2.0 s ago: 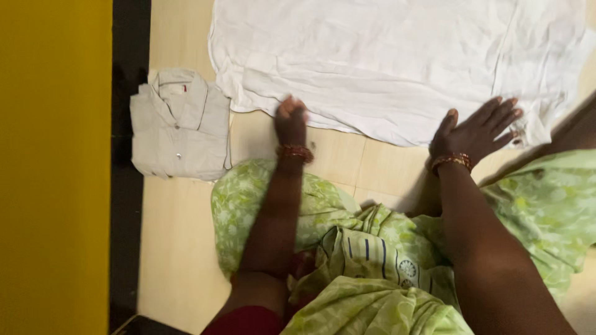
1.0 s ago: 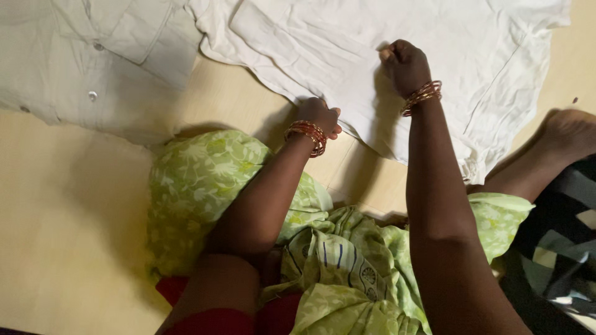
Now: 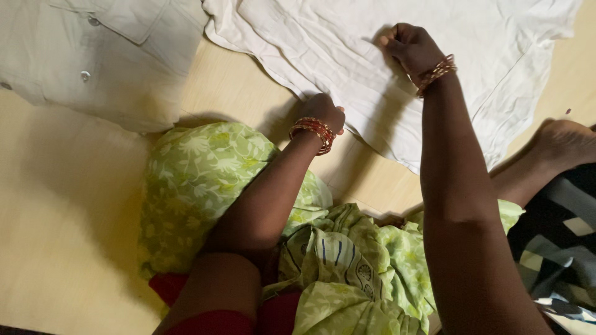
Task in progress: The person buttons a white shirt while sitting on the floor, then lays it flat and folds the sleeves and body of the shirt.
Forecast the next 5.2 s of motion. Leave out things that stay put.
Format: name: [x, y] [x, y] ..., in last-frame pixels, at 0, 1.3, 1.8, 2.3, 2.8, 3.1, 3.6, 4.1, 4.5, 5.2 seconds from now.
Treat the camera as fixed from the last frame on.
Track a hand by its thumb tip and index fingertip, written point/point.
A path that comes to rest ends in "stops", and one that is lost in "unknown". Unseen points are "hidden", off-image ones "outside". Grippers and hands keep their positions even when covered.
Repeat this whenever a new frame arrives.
white long-sleeved shirt: [391, 42] [402, 21] [396, 28] [387, 27] [379, 26] [388, 23] [379, 19] [380, 30] [389, 37] [412, 55]
left hand: [342, 109]/[335, 122] [328, 112]/[318, 114] [323, 78]/[305, 85] [319, 89]/[311, 94] [305, 90]/[299, 95] [309, 52]/[291, 58] [296, 41]/[298, 65] [274, 46]/[280, 56] [319, 49]/[324, 36] [325, 36]/outside
right hand: [383, 41]/[387, 46] [370, 36]/[380, 39] [349, 32]/[360, 41] [339, 18]/[347, 22] [346, 25]/[356, 27] [336, 14]/[338, 18] [323, 2]/[321, 8] [312, 11]/[316, 14] [328, 89]/[351, 56] [315, 111]/[337, 78]

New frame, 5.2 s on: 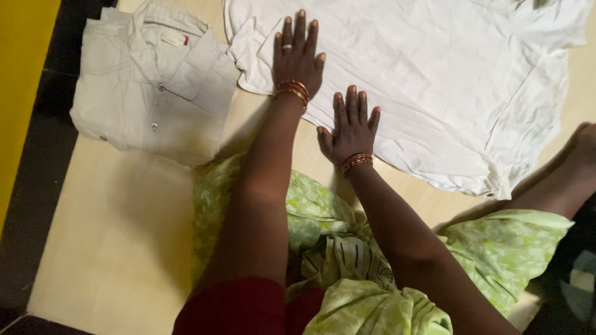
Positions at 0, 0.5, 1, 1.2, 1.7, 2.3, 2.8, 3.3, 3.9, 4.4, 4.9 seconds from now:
white long-sleeved shirt: [410, 61] [403, 60] [380, 72] [368, 69] [388, 70] [411, 84] [423, 95] [428, 95] [427, 51] [406, 65] [387, 80]
left hand: [323, 57]/[314, 20] [319, 52]/[312, 20] [312, 58]/[304, 24] [307, 60]/[297, 25] [306, 59]/[296, 19] [420, 164]/[433, 139] [331, 77]/[331, 46] [317, 93]/[313, 71] [357, 100]/[348, 110] [362, 122]/[359, 131] [348, 118]/[345, 129]
right hand: [321, 127]/[340, 93] [311, 111]/[333, 80] [345, 120]/[379, 100] [377, 139]/[412, 123] [423, 162]/[463, 155] [424, 165]/[464, 155] [436, 171]/[470, 162] [437, 165]/[471, 157] [448, 147]/[473, 143] [372, 84]/[381, 82] [369, 76]/[373, 76]

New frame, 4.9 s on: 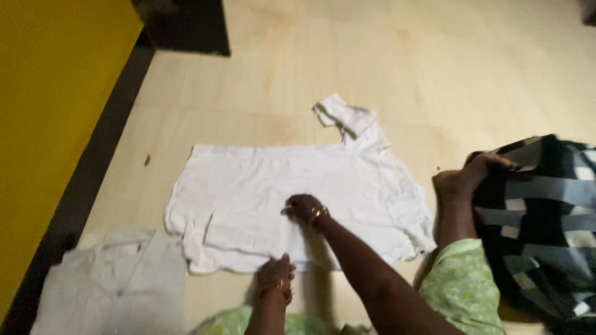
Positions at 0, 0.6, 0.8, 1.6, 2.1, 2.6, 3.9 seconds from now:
white long-sleeved shirt: [298, 203] [307, 182] [307, 178] [306, 181] [303, 185] [310, 190] [328, 197]
left hand: [284, 241]/[287, 251] [277, 228]/[281, 235] [275, 230]/[277, 238] [249, 230]/[252, 238] [234, 228]/[238, 232] [232, 226]/[224, 225] [345, 235]/[336, 210]
right hand: [285, 206]/[289, 204] [272, 195]/[277, 188] [263, 195]/[267, 185] [253, 190]/[254, 190] [239, 201]/[240, 196] [233, 213]/[237, 191] [374, 236]/[398, 221]

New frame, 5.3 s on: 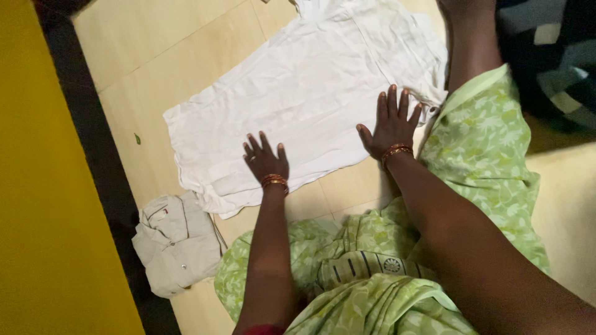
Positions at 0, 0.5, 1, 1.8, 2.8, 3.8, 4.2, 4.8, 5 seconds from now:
white long-sleeved shirt: [307, 112] [307, 112] [307, 112] [307, 112] [307, 112] [307, 112] [307, 112] [274, 128] [280, 125]
left hand: [280, 146]/[260, 132] [232, 158]/[210, 151] [246, 146]/[219, 136] [231, 149]/[208, 141] [253, 135]/[232, 120] [274, 149]/[255, 132] [209, 134]/[186, 126] [156, 111]/[131, 111] [166, 109]/[143, 114]
right hand: [359, 127]/[384, 93] [364, 124]/[390, 91] [368, 121]/[395, 89] [363, 116]/[391, 84] [253, 154]/[253, 124] [294, 155]/[297, 120] [340, 79]/[357, 42] outside outside

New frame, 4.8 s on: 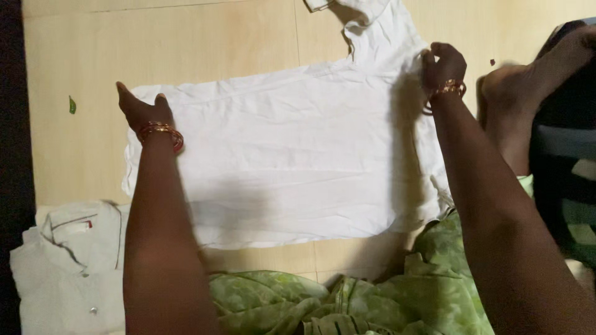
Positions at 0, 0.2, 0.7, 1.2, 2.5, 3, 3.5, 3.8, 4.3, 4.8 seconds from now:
white long-sleeved shirt: [289, 154] [299, 145] [352, 240] [309, 268] [310, 241] [318, 263] [304, 276] [284, 289] [323, 279] [291, 250]
left hand: [160, 93]/[125, 82] [170, 92]/[136, 87] [119, 119]/[126, 135] [149, 174]/[145, 178] [235, 188]/[220, 165] [236, 183]/[220, 161] [161, 169]/[140, 170] [167, 172]/[140, 173] [152, 165]/[150, 171] [152, 160]/[147, 171]
right hand: [424, 50]/[433, 44] [418, 38]/[442, 25] [492, 86]/[488, 90] [445, 168]/[448, 171] [406, 104]/[422, 102] [451, 242]/[443, 234] [460, 147]/[467, 147] [453, 149]/[452, 139] [491, 128]/[486, 129] [460, 110]/[463, 119]

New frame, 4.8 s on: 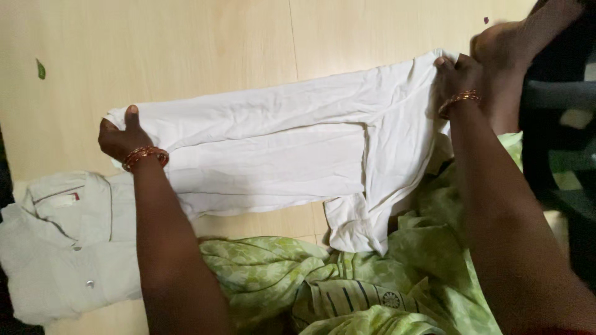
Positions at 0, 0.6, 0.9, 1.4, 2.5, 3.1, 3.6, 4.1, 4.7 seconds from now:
white long-sleeved shirt: [293, 141] [296, 142] [294, 138] [303, 136] [306, 130] [299, 140] [305, 143] [283, 141] [297, 147]
left hand: [133, 109]/[127, 120] [142, 114]/[112, 106] [242, 112]/[227, 87] [221, 109]/[190, 94] [125, 96]/[125, 111] [96, 112]/[110, 121] [104, 90]/[109, 88] [90, 157]/[67, 135] [296, 124]/[284, 96]
right hand: [440, 60]/[442, 70] [419, 74]/[450, 59] [309, 104]/[323, 68] [420, 81]/[448, 58] [447, 66]/[465, 46] [460, 58]/[459, 62] [390, 52]/[390, 54] [454, 61]/[450, 64] [303, 125]/[316, 91]

